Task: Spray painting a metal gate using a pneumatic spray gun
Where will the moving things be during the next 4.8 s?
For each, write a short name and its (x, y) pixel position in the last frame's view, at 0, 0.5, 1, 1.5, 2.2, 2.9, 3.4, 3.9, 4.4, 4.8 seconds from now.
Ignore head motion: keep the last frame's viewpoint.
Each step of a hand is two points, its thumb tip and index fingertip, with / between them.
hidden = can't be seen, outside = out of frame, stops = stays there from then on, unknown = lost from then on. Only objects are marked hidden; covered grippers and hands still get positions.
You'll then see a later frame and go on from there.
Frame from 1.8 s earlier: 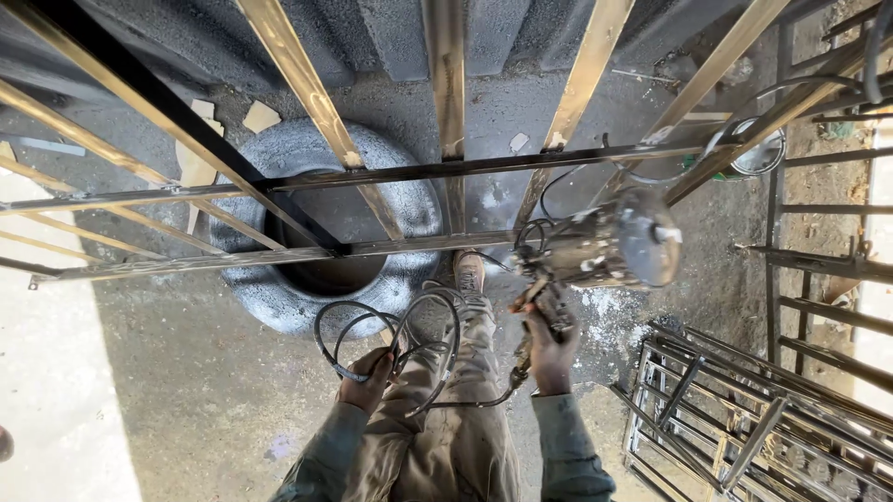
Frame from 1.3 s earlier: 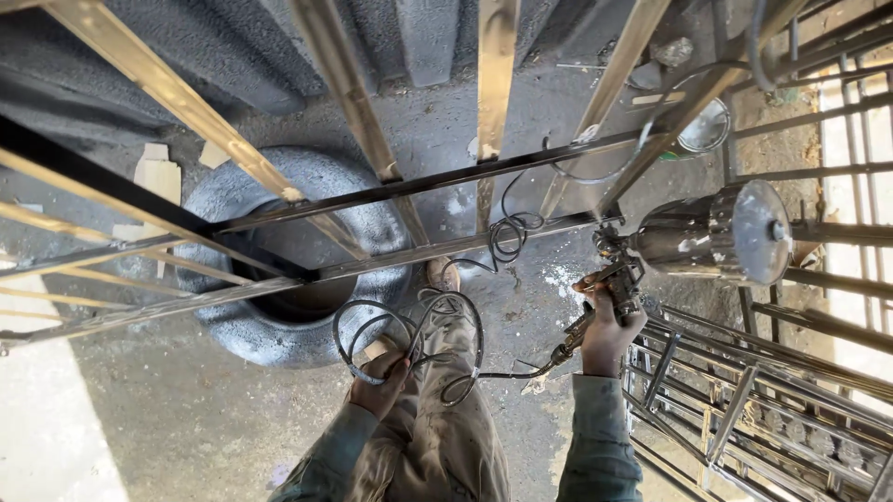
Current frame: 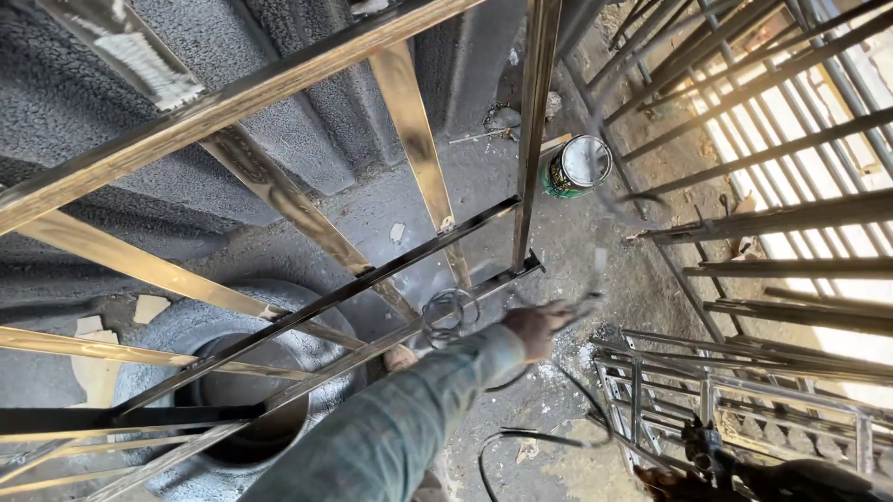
metal spray gun with paint cup: (739, 471) (733, 448) (605, 281) (589, 262) (540, 278) (530, 268) (515, 238) (536, 208) (453, 236) (340, 276)
coiled black air hose: (565, 349) (523, 367) (446, 357) (381, 370) (342, 399) (341, 404) (333, 419) (314, 426) (293, 432) (272, 448)
left hand: (542, 351)/(568, 314) (515, 391)/(510, 394) (441, 379)/(446, 369) (376, 389)/(379, 387) (336, 416)/(339, 412) (329, 427)/(333, 421) (326, 447)/(322, 426) (312, 455)/(304, 429) (297, 456)/(287, 432) (282, 475)/(268, 450)
right hand: (651, 477)/(662, 472) (605, 441)/(635, 447) (549, 327)/(566, 344) (539, 292)/(556, 312) (498, 320)/(509, 322) (502, 330)/(500, 331) (502, 309)/(498, 312) (535, 276)/(530, 283) (463, 307)/(462, 313) (374, 355)/(385, 361)

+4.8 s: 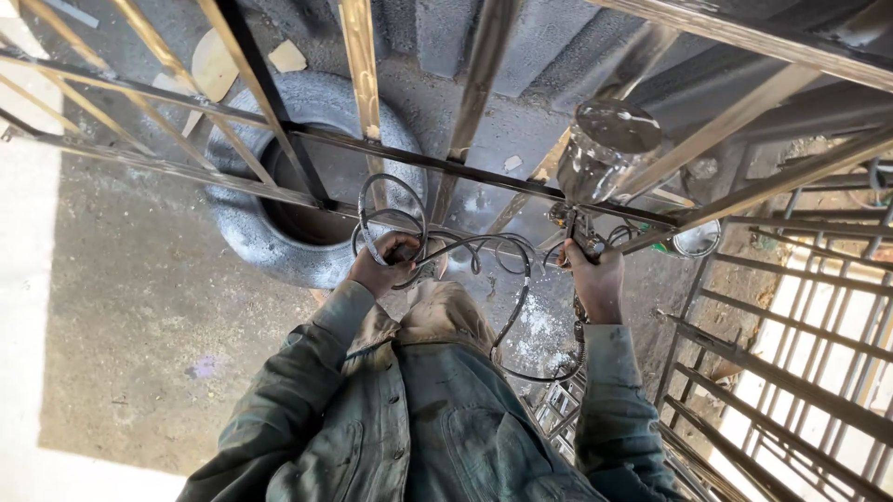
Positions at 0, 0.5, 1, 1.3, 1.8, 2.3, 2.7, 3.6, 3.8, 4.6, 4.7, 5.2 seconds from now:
metal spray gun with paint cup: (592, 179) (466, 151) (348, 121) (296, 101) (297, 99) (399, 102) (450, 39) (431, 91) (471, 50) (433, 41) (454, 53) (411, 66)
coiled black air hose: (421, 244) (389, 255) (373, 269) (367, 267) (361, 272) (369, 266) (367, 264) (363, 263) (358, 266) (356, 256) stops
left hand: (415, 266)/(417, 243) (380, 279)/(380, 256) (371, 292)/(370, 268) (369, 301)/(367, 278) (361, 303)/(361, 279) (368, 296)/(369, 272) (364, 293)/(366, 271) (357, 286)/(361, 267) (358, 290)/(359, 267) (365, 287)/(366, 268) (357, 292)/(357, 269) (360, 292)/(358, 269)
right hand: (563, 245)/(563, 254) (470, 214)/(481, 210) (372, 184)/(386, 192) (328, 164)/(340, 174) (326, 158)/(332, 170) (398, 174)/(396, 181) (416, 137)/(427, 141) (404, 176)/(407, 176) (408, 142)/(430, 132) (377, 144)/(392, 127) (390, 142)/(405, 124) (359, 154)/(363, 149)

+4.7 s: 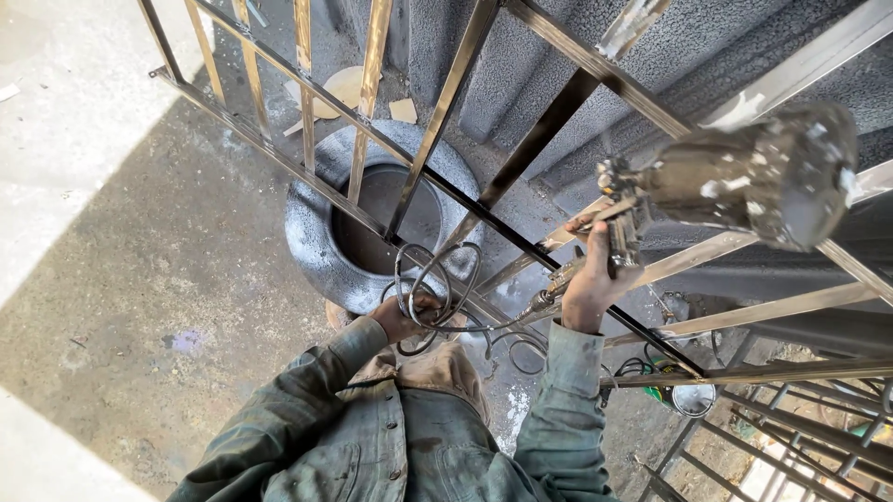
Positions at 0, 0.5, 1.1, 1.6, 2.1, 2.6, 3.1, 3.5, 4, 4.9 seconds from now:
metal spray gun with paint cup: (677, 187) (642, 182) (558, 212) (535, 217) (555, 232) (587, 235) (742, 281) (697, 291) (623, 286) (801, 288)
coiled black air hose: (440, 293) (437, 292) (437, 311) (435, 313) (436, 311) (448, 310) (477, 310) (495, 315) stops
left hand: (433, 324)/(440, 304) (435, 325)/(439, 305) (434, 324)/(438, 309) (430, 329)/(435, 312) (430, 325)/(436, 308) (442, 326)/(448, 308) (468, 322)/(475, 306) (482, 323)/(489, 308) stops
right hand: (594, 223)/(603, 214) (566, 221)/(563, 218) (521, 256)/(516, 260) (509, 258)/(503, 266) (518, 266)/(517, 273) (550, 274)/(542, 278) (662, 294)/(682, 312) (638, 321)/(635, 325) (595, 334)/(596, 336) (703, 304)/(729, 320)

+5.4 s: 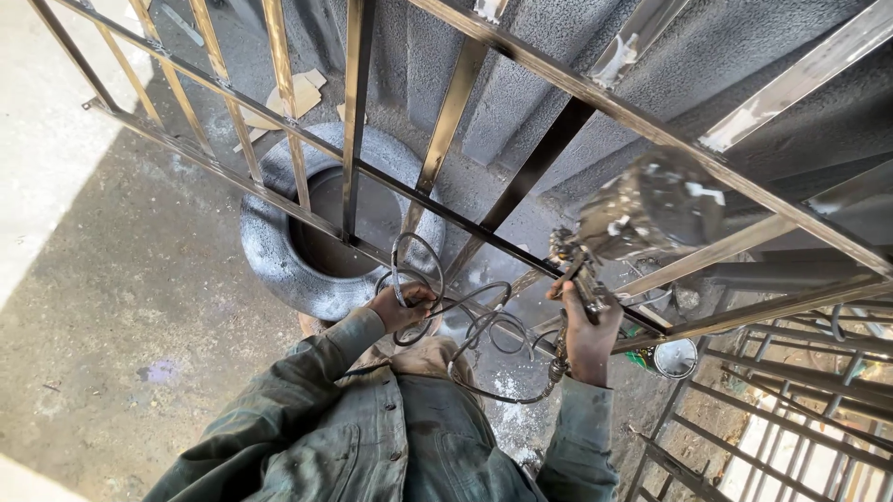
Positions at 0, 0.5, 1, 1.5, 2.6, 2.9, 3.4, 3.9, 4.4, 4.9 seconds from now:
metal spray gun with paint cup: (603, 237) (550, 235) (643, 232) (628, 246) (767, 314) (677, 306) (567, 266) (569, 240) (539, 280) (675, 306)
coiled black air hose: (444, 300) (441, 299) (441, 300) (446, 299) (472, 303) (467, 303) (456, 302) (453, 300) (455, 305) (460, 309)
left hand: (432, 312)/(436, 298) (428, 311)/(433, 298) (430, 311)/(435, 298) (432, 312)/(438, 296) (456, 310)/(463, 296) (454, 310)/(461, 298) (449, 312)/(455, 298) (445, 312)/(450, 298) (447, 318)/(453, 305) (448, 319)/(455, 307)
right hand: (567, 284)/(566, 287) (532, 287)/(539, 291) (602, 278)/(602, 278) (586, 293)/(584, 286) (685, 342)/(690, 333) (628, 350)/(627, 347) (567, 325)/(585, 306) (570, 303)/(594, 283) (537, 335)/(549, 322) (628, 337)/(627, 332)

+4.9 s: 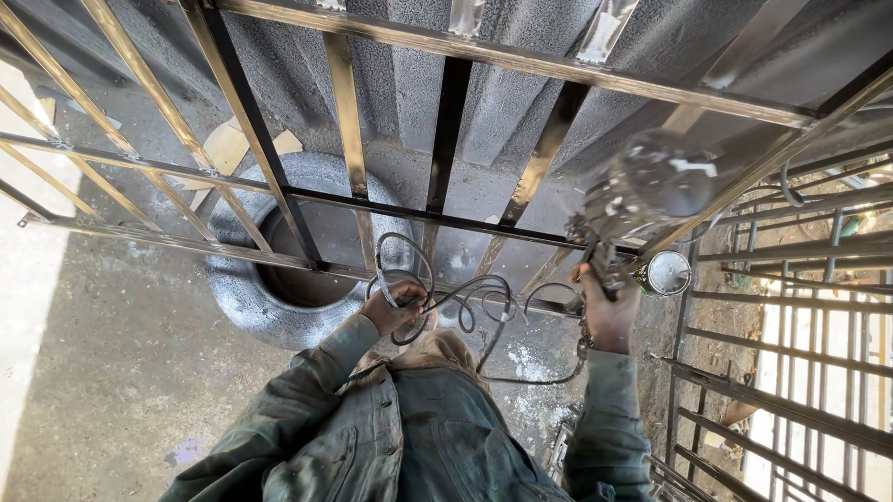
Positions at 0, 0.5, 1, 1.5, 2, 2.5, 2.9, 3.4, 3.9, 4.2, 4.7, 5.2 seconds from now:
metal spray gun with paint cup: (617, 223) (703, 199) (596, 243) (674, 254) (759, 246) (620, 267) (611, 271) (781, 264) (780, 263) (712, 276) (686, 282) (829, 229)
right hand: (583, 268)/(581, 263) (645, 240)/(645, 224) (566, 292)/(561, 295) (639, 302)/(633, 305) (674, 272)/(679, 278) (583, 299)/(595, 293) (577, 312)/(580, 315) (693, 297)/(696, 290) (694, 300)/(698, 291) (654, 315)/(653, 307) (641, 321)/(637, 316) (742, 276)/(758, 274)

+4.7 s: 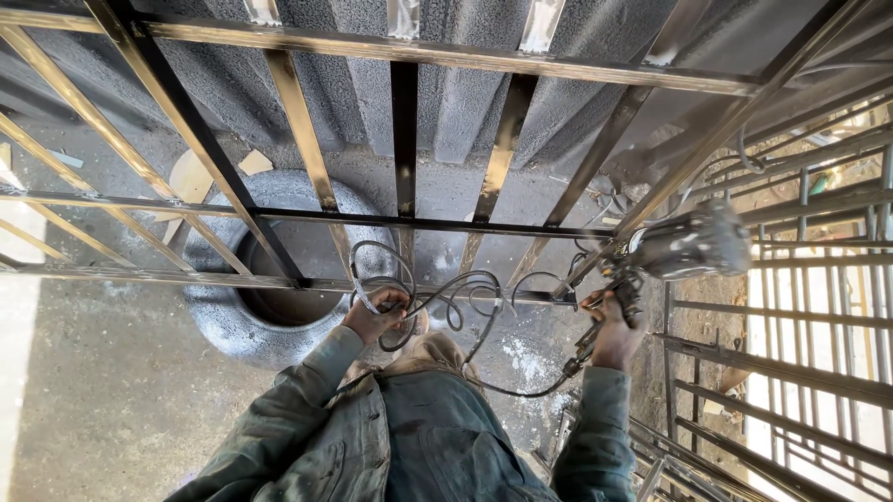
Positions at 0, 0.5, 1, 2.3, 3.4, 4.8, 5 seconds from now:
metal spray gun with paint cup: (656, 258) (777, 192) (810, 140) (811, 152) (780, 128) (451, 73) (352, 52)
coiled black air hose: (419, 300) (423, 297) (425, 298) (424, 295) (416, 290) (334, 325) (324, 328)
left hand: (406, 312)/(408, 299) (409, 310)/(412, 299) (409, 307)/(413, 299) (411, 307)/(413, 298) (401, 300)/(404, 290) (313, 336)/(327, 326) (300, 324)/(311, 316)
right hand: (618, 302)/(613, 297) (701, 247)/(717, 243) (732, 213)/(724, 212) (765, 211)/(739, 196) (709, 202)/(742, 209) (426, 179)/(433, 183) (348, 161)/(359, 169)

